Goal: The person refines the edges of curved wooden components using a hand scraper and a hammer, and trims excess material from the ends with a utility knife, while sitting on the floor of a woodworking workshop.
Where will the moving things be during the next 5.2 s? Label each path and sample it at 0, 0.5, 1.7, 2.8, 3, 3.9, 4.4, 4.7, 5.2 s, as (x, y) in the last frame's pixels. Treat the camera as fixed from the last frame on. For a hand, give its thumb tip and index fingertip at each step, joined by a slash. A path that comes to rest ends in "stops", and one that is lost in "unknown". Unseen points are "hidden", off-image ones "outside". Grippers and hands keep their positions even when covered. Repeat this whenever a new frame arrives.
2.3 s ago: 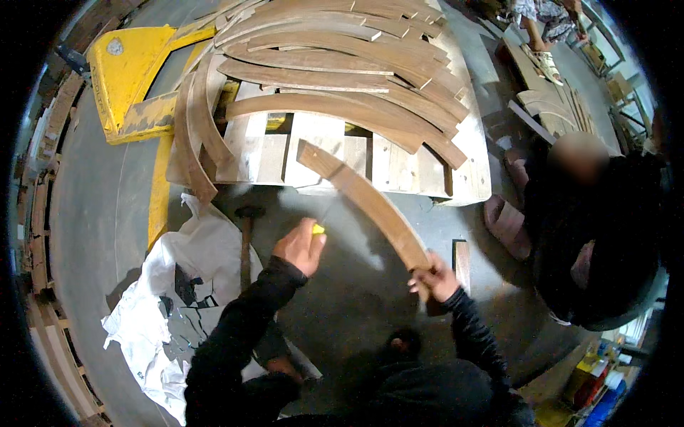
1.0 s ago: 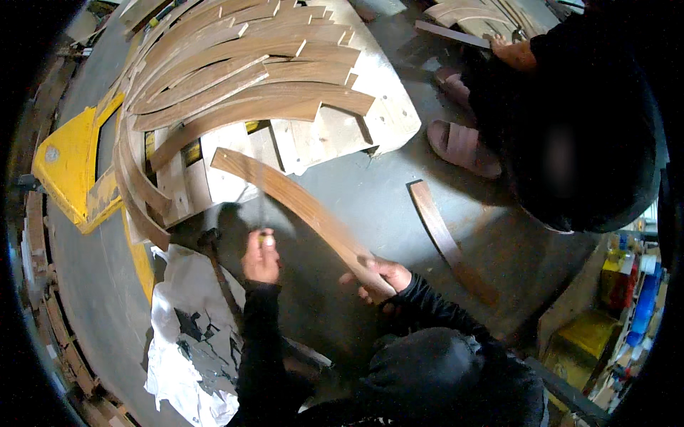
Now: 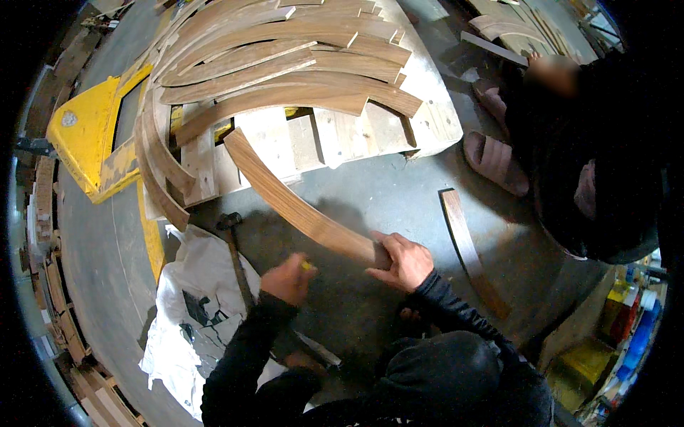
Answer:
curved wooden strip: (301, 216) (298, 217) (352, 204) (332, 192) (372, 246) (386, 267) (388, 267) (384, 258) (392, 250)
yellow-handled metal file: (307, 262) (279, 220) (293, 204) (259, 210) (275, 229) (306, 269) (317, 277) (331, 326) (317, 265)
left hand: (312, 270)/(303, 259) (279, 246)/(282, 243) (295, 219)/(284, 201) (261, 228)/(269, 232) (266, 238)/(259, 243) (293, 275)/(294, 277) (310, 280)/(306, 288) (328, 313)/(322, 313) (309, 270)/(306, 278)
right hand: (373, 270)/(377, 234) (359, 275)/(365, 243) (428, 262)/(392, 275) (368, 241)/(379, 207) (398, 275)/(415, 250) (410, 286)/(421, 265) (413, 285)/(426, 263) (409, 279)/(424, 257) (412, 263)/(430, 244)

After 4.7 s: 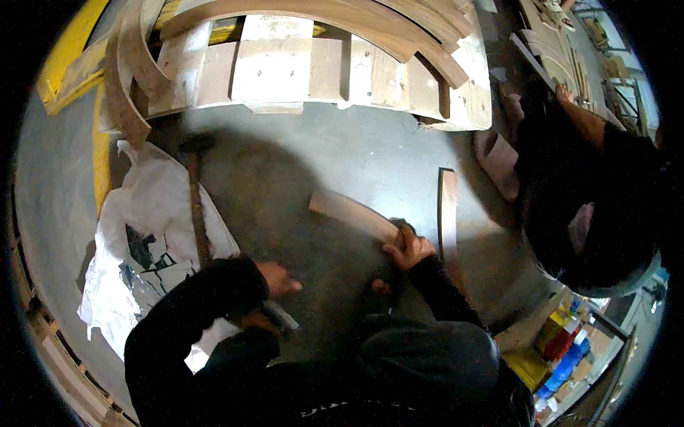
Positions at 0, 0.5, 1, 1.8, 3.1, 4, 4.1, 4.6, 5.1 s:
curved wooden strip: (364, 220) (378, 214) (384, 210) (357, 199) (511, 269) (508, 236) (509, 236) (513, 236) (524, 245)
yellow-handled metal file: (296, 286) (290, 212) (298, 224) (263, 149) (539, 128) (523, 187) (522, 185) (531, 201) (504, 164)
left hand: (297, 271)/(286, 269) (281, 217)/(274, 225) (295, 227)/(283, 244) (293, 163)/(287, 152) (539, 225)/(556, 164) (527, 205)/(536, 194) (526, 203)/(534, 193) (532, 204)/(541, 197) (507, 205)/(501, 192)
right hand: (388, 249)/(406, 230) (398, 234)/(417, 219) (402, 226)/(420, 209) (375, 238)/(390, 225) (545, 252)/(503, 192) (513, 223)/(493, 183) (513, 223)/(494, 182) (514, 222)/(495, 177) (550, 244)/(520, 191)

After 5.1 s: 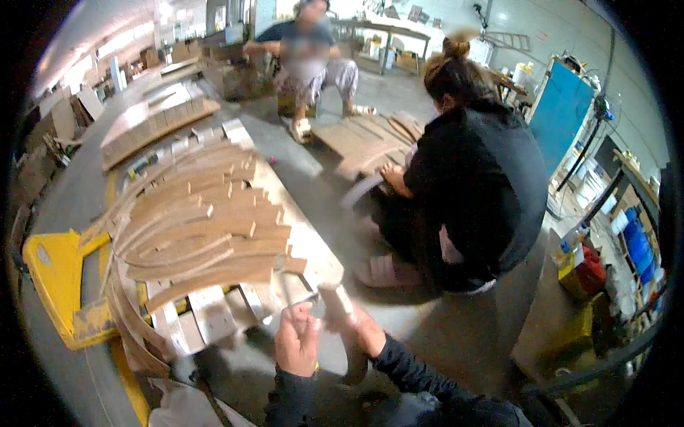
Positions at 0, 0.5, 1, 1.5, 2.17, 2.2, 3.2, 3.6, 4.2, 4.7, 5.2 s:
curved wooden strip: (346, 326) (373, 322) (371, 319) (371, 316) (363, 333) (363, 331) (359, 320) (364, 334) (369, 321) (373, 317) (350, 330)
yellow-handled metal file: (293, 310) (379, 339) (375, 333) (377, 332) (295, 357) (309, 365) (357, 337) (323, 362) (376, 332) (303, 329) (320, 275)
left hand: (309, 322)/(308, 318) (373, 360)/(378, 361) (369, 355)/(381, 362) (368, 353)/(380, 365) (285, 344)/(303, 349) (297, 345)/(314, 348) (344, 347)/(345, 347) (318, 351)/(327, 359) (362, 345)/(361, 349) (301, 335)/(309, 339) (345, 305)/(326, 285)
right hand: (347, 315)/(328, 306) (399, 292)/(359, 294) (397, 294)/(359, 299) (396, 295)/(360, 299) (380, 309)/(351, 312) (381, 306)/(351, 310) (372, 312)/(353, 307) (384, 316)/(359, 306) (398, 306)/(373, 285) (380, 311)/(358, 294) (356, 303)/(348, 300)

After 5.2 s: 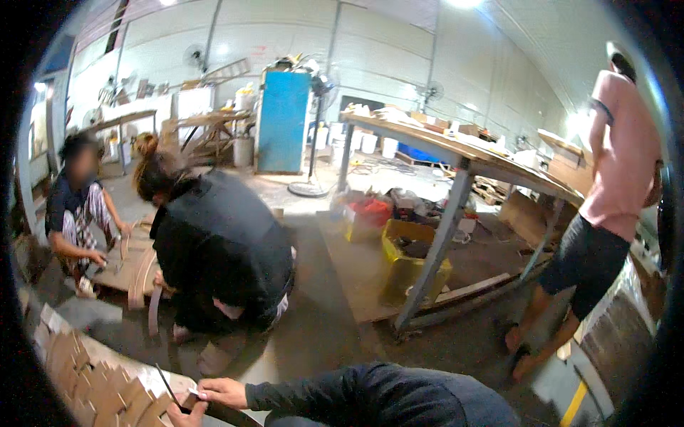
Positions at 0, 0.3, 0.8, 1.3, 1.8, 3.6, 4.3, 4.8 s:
curved wooden strip: (222, 412) hidden hidden hidden hidden hidden hidden (259, 421)
yellow-handled metal file: (173, 395) hidden hidden hidden hidden hidden hidden outside
red and black utility knife: hidden hidden hidden hidden hidden (549, 130) (347, 303) (279, 366)
left hand: (203, 400)/(184, 398) (203, 390)/(190, 392) (197, 385)/(189, 383) (206, 419)/(198, 418) (217, 426)/(209, 419) unknown
right hand: (201, 395)/(200, 396) (286, 348)/(277, 325) (477, 164)/(487, 152) (474, 171)/(483, 157) (454, 181)/(474, 164) (544, 136)/(544, 133) (358, 333)/(344, 326) outside/(286, 417)

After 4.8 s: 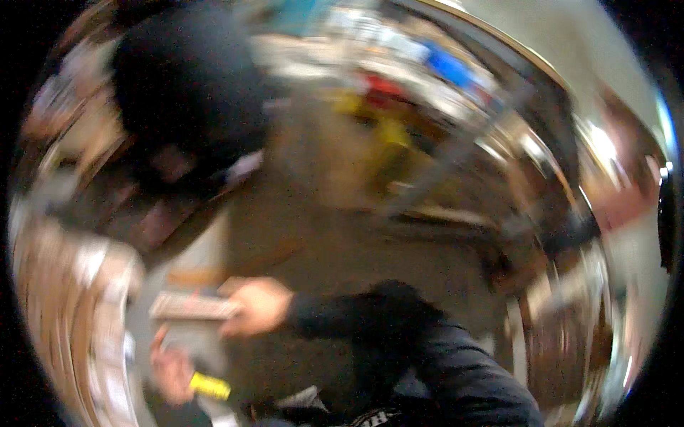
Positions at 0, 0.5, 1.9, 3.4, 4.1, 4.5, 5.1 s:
curved wooden strip: (198, 309) (182, 303) (161, 294) (146, 264) (199, 335) (201, 333) (204, 336)
yellow-handled metal file: (192, 379) (184, 376) (165, 398) (165, 398) hidden hidden hidden
red and black utility knife: (250, 243) (148, 290) (147, 323) (124, 352) (153, 367) (158, 375) (165, 375)
left hand: (172, 355)/(168, 337) (205, 378)/(190, 375) (145, 329)/(143, 311) (121, 351)/(127, 331) (159, 370)/(158, 376) (164, 375)/(161, 383) (171, 375)/(169, 383)
right hand: (232, 331)/(232, 309) (169, 305)/(184, 307) (169, 330)/(161, 313) (138, 236)/(145, 264) (181, 322)/(205, 342) (186, 317)/(207, 338) (188, 321)/(212, 338)

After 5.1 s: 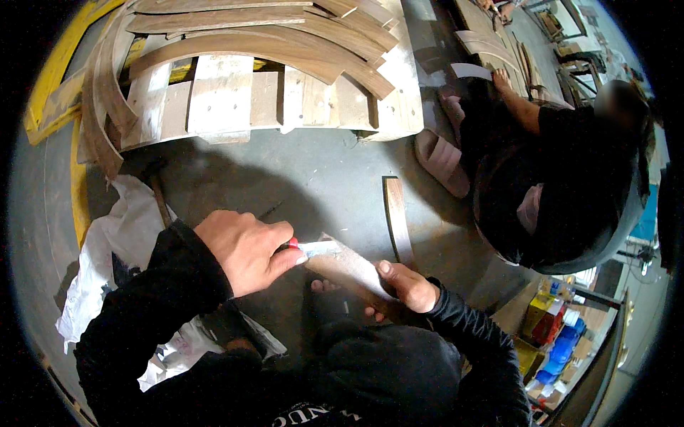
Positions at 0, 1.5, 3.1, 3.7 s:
curved wooden strip: (361, 278) (370, 264) (435, 200) (418, 166)
yellow-handled metal file: hidden hidden (487, 214) (499, 163)
red and black utility knife: (293, 248) (281, 218) (291, 257) (291, 257)
left hand: (300, 259)/(275, 249) (290, 224)/(280, 227) (420, 262)/(468, 228) (427, 213)/(454, 159)
right hand: (383, 262)/(353, 279) (398, 257)/(372, 266) (455, 219)/(460, 169) (455, 168)/(466, 143)

